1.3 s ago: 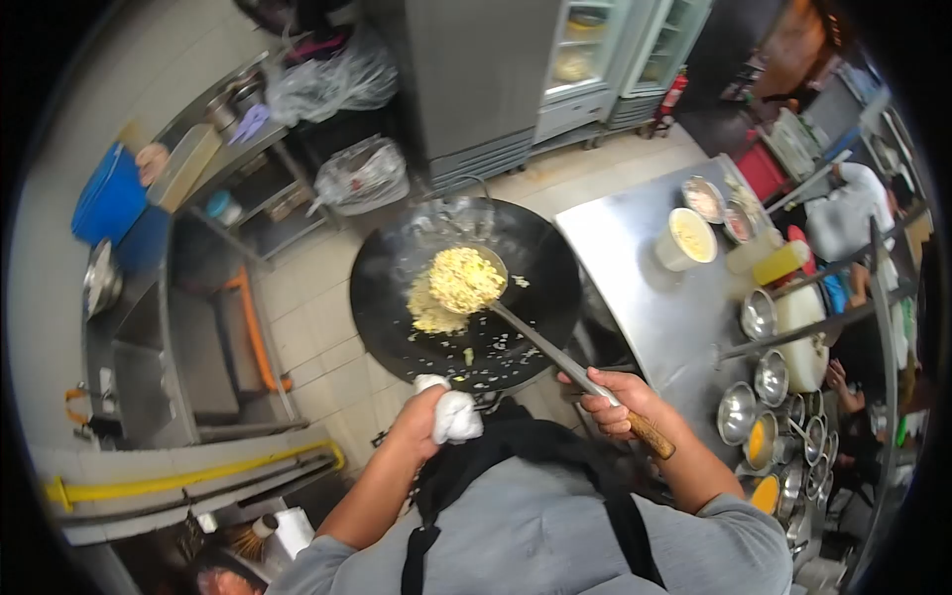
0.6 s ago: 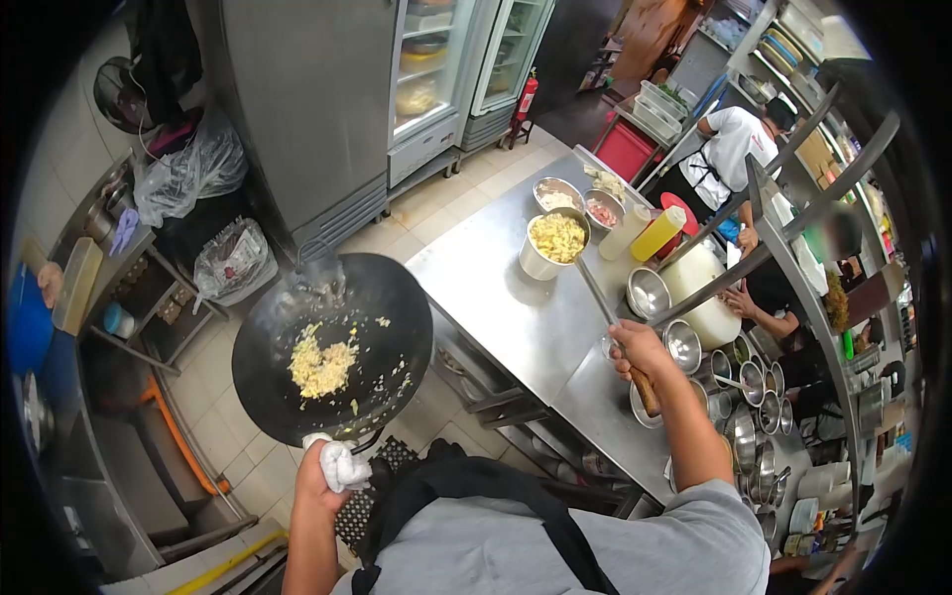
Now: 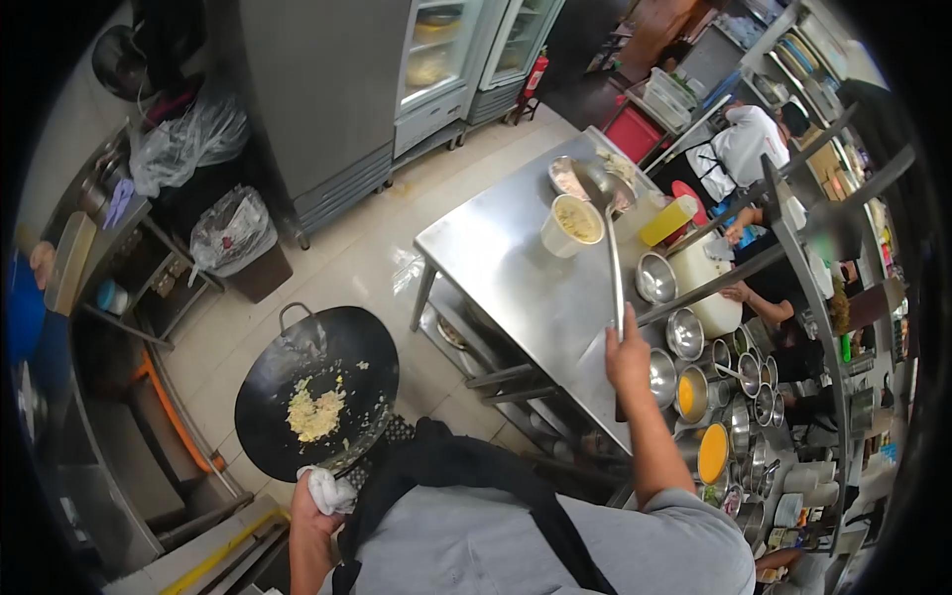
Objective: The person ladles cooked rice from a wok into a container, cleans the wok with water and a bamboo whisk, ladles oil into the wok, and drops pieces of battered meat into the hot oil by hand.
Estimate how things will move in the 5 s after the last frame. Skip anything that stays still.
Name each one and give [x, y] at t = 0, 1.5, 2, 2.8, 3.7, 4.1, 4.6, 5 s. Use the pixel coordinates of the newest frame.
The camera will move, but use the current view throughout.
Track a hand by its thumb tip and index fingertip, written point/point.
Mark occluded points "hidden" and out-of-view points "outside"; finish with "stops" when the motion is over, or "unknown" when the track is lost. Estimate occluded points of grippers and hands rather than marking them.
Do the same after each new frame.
black wok: [317, 394] [347, 400] [331, 400] [303, 433] outside outside outside outside
steel ladle with wooden handle: [616, 268] [619, 272] [614, 278] [414, 304] outside outside outside hidden
white cloth: [330, 489] [364, 452] [352, 453] [345, 508] outside outside outside outside
left hand: [315, 466]/[327, 466] [361, 430]/[363, 435] [348, 430]/[351, 436] [320, 494]/[332, 494] outside outside outside outside
right hand: [613, 331]/[631, 305] [641, 298]/[628, 301] [618, 329]/[628, 313] [471, 372]/[454, 354] [348, 567]/[329, 577] outside outside unknown

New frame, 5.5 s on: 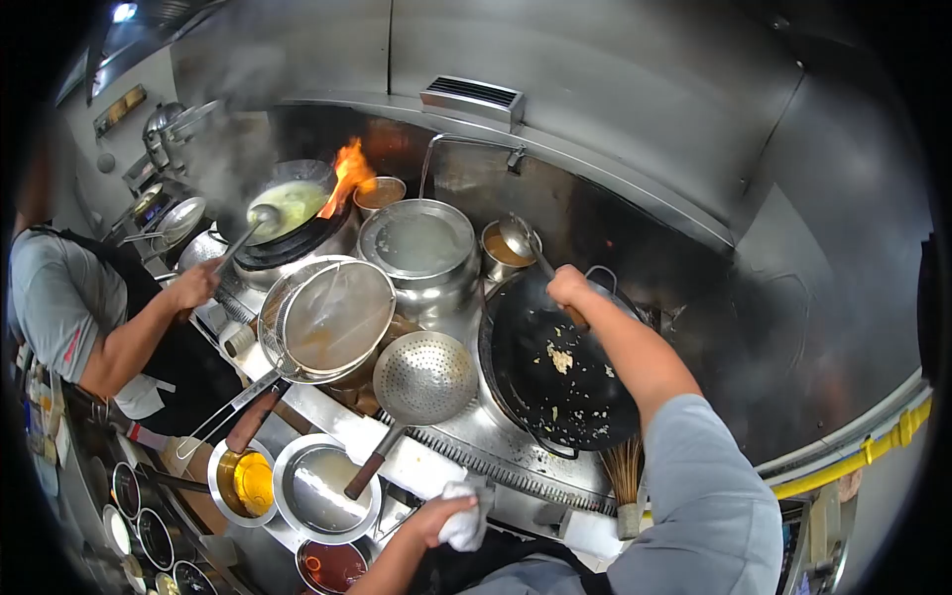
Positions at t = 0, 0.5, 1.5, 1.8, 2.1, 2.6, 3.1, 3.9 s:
steel ladle with wooden handle: [544, 268] [523, 261] [566, 286] [681, 311] [719, 342] [750, 364] [709, 358] [457, 275]
white cloth: [464, 515] [436, 530] hidden hidden hidden hidden hidden [429, 473]
left hand: [471, 497]/[479, 500] [449, 515]/[450, 513] [466, 505]/[441, 485] [501, 552]/[488, 545] [559, 550]/[557, 552] [566, 536]/[573, 539] [553, 532]/[555, 531] [416, 534]/[423, 517]
right hand: [545, 280]/[547, 278] [525, 274]/[525, 279] [586, 292]/[576, 299] [695, 315]/[685, 319] [730, 335]/[709, 337] [768, 381]/[749, 359] [721, 381]/[707, 371] [464, 293]/[465, 294]

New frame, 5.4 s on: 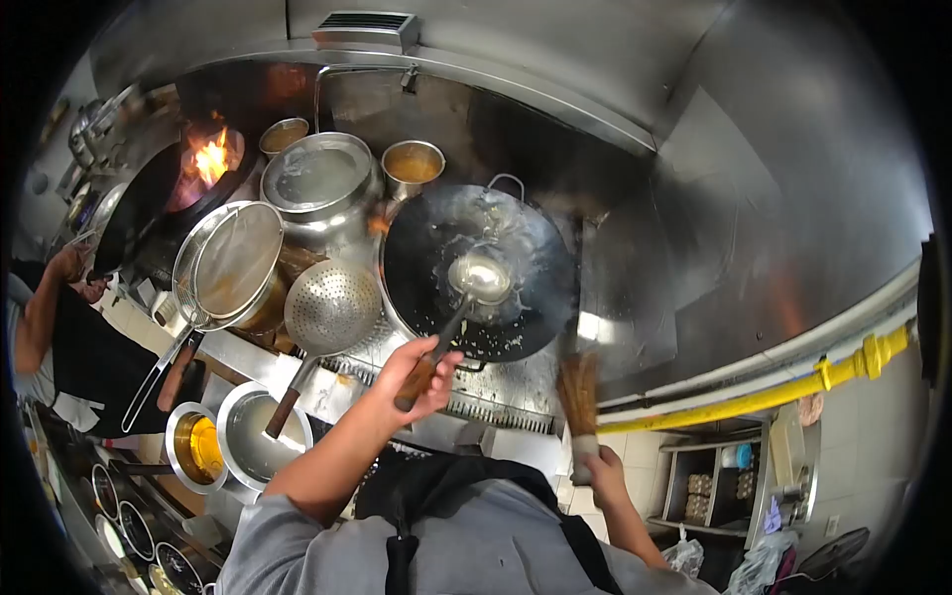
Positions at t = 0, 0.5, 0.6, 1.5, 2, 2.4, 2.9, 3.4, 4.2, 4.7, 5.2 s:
steel ladle with wooden handle: [452, 327] [447, 320] [446, 314] [419, 302] [355, 291] [321, 311] [320, 327] stops
bamboo whisk: [580, 416] [509, 251] [490, 276] [538, 261] [533, 252] [512, 247] [452, 257] [476, 271] [496, 292] [504, 287] [464, 236]
left hand: [435, 340]/[460, 356] [422, 333]/[446, 344] [429, 321]/[449, 332] [387, 337]/[377, 327] [334, 372]/[334, 360] [315, 369]/[308, 358] [352, 384]/[323, 365] [355, 392]/[344, 382] [319, 389]/[347, 379] [353, 387]/[372, 375] [355, 389]/[375, 384]
right hand: [583, 457]/[583, 446] [538, 273]/[531, 258] [528, 294]/[522, 282] [559, 309]/[560, 285] [554, 271]/[550, 264] [537, 269]/[531, 246] [462, 278]/[471, 258] [498, 290]/[496, 267] [526, 303]/[515, 281] [538, 294]/[525, 272] [479, 260]/[483, 241]

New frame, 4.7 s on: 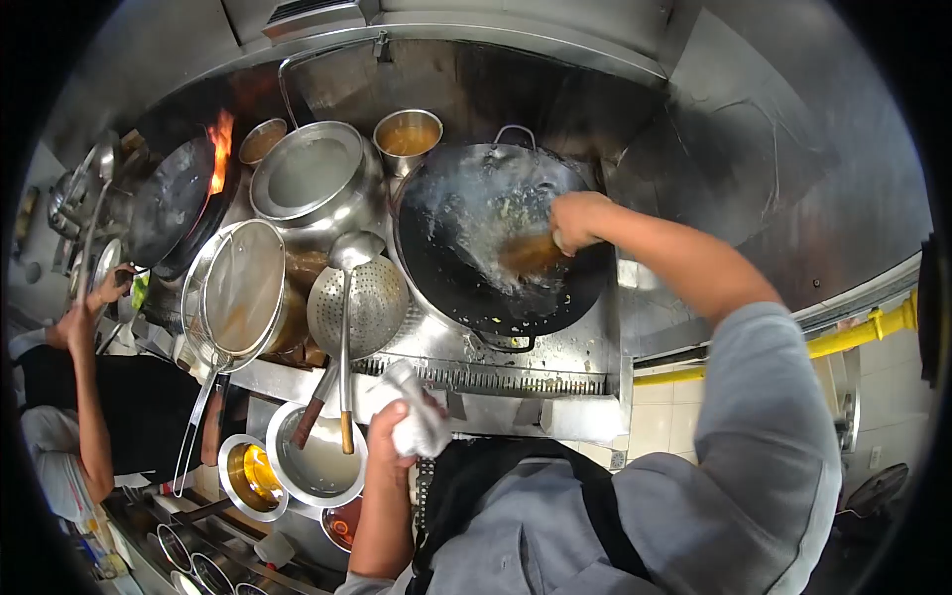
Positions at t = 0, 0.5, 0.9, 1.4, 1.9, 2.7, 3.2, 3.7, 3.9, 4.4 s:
black wok: [504, 239] [504, 239] [508, 239] [496, 251] [499, 258] [524, 247] [507, 246] [497, 240] stops
white cloth: [414, 412] [418, 412] [509, 359] [483, 385] [466, 405] [476, 379] [438, 377] [464, 340] [466, 338] [480, 341]
bamboo whisk: [535, 250] [481, 203] [585, 301] [650, 244] [629, 240] [639, 275] [640, 311] [641, 66] [561, 113] [553, 155]
left hand: [400, 406]/[416, 384] [401, 405]/[422, 391] [497, 330]/[515, 337] [472, 364]/[469, 362] [452, 386]/[444, 379] [472, 369]/[448, 352] [434, 372]/[416, 346] [456, 327]/[453, 335] [458, 324]/[457, 331] [477, 327]/[473, 336]
right hand: [577, 255]/[557, 232] [505, 227]/[505, 205] [632, 325]/[617, 307] [691, 277]/[679, 241] [649, 271]/[653, 252] [653, 303]/[655, 283] [646, 339]/[650, 325] [648, 103]/[668, 77] [569, 148]/[588, 129] [574, 192]/[584, 177]

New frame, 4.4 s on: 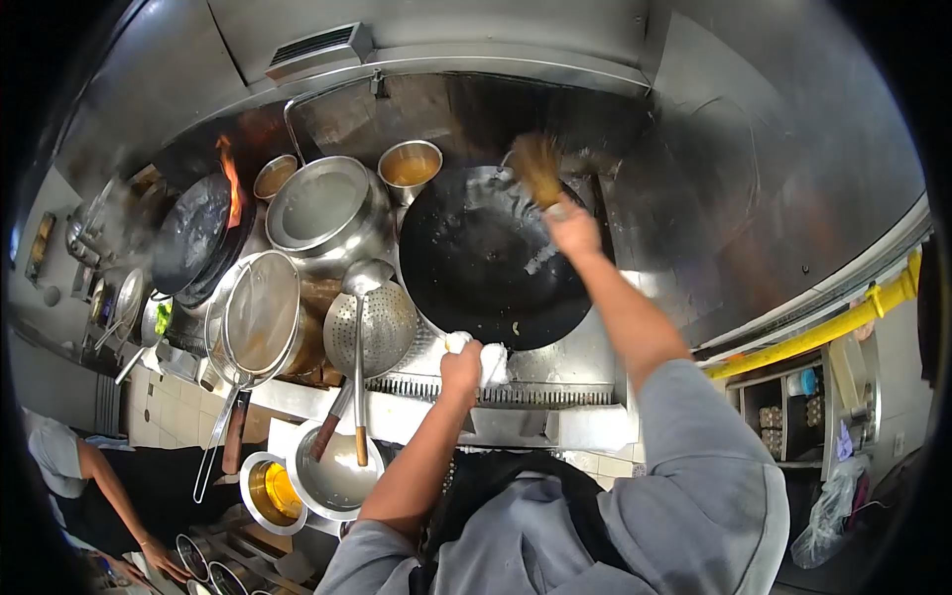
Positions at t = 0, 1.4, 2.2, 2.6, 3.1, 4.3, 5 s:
steel ladle with wooden handle: [359, 357] [359, 357] [361, 357] [361, 365] [354, 364] [319, 321] [412, 441]
white cloth: [482, 358] [418, 423] [404, 424] stops
bamboo whisk: [541, 178] [567, 185] [575, 252] [489, 323] [618, 363] [637, 360] [640, 353]
left hand: [478, 345]/[477, 354] [416, 418]/[383, 409] [367, 450]/[341, 439] [372, 448]/[358, 442] [374, 429]/[363, 440] [320, 343]/[310, 363] [426, 500]/[422, 512]
right hand: [564, 212]/[574, 197] [563, 222]/[575, 209] [591, 271]/[590, 259] [533, 341]/[514, 308] [611, 425]/[633, 394] [631, 410]/[644, 385] [641, 405]/[653, 378]

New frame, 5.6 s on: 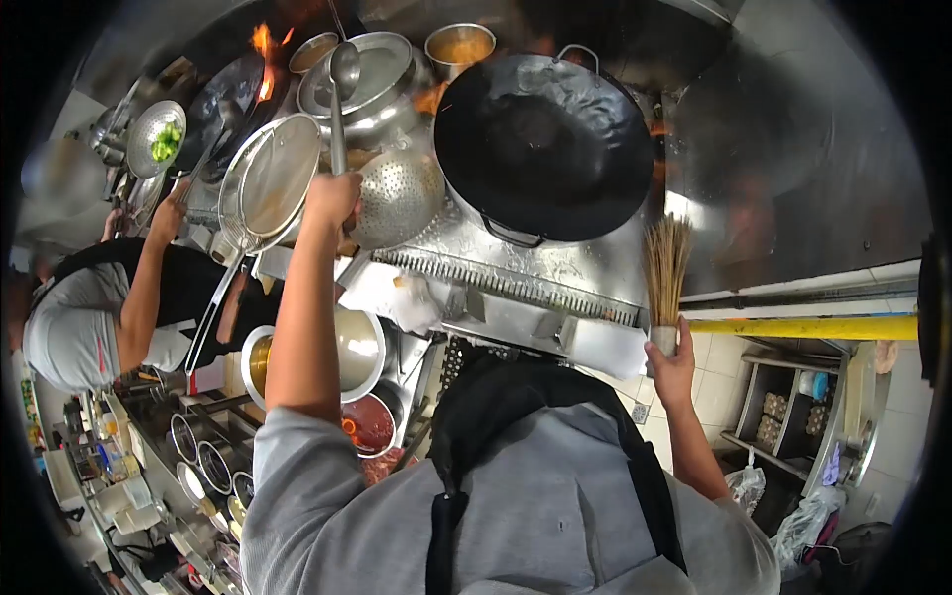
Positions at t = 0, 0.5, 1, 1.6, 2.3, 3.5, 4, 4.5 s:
steel ladle with wooden handle: [338, 131] [344, 97] [345, 203] [498, 335] [348, 165] [337, 133] [385, 236] [475, 303]
bamboo whisk: [665, 283] [657, 306] [665, 273] [672, 288] [680, 286] [673, 276] [669, 295] [676, 307]
left hand: [360, 180]/[359, 196] [348, 112]/[334, 119] [318, 242]/[315, 253] [479, 399]/[493, 401] [355, 233]/[350, 254] [320, 158]/[309, 173] [363, 283]/[347, 304] [464, 376]/[471, 384]
right hand: [650, 346]/[680, 316] [640, 369]/[670, 339] [659, 337]/[680, 305] [667, 342]/[684, 312] [666, 342]/[689, 320] [661, 337]/[681, 318] [661, 352]/[680, 331] [674, 364]/[690, 339]

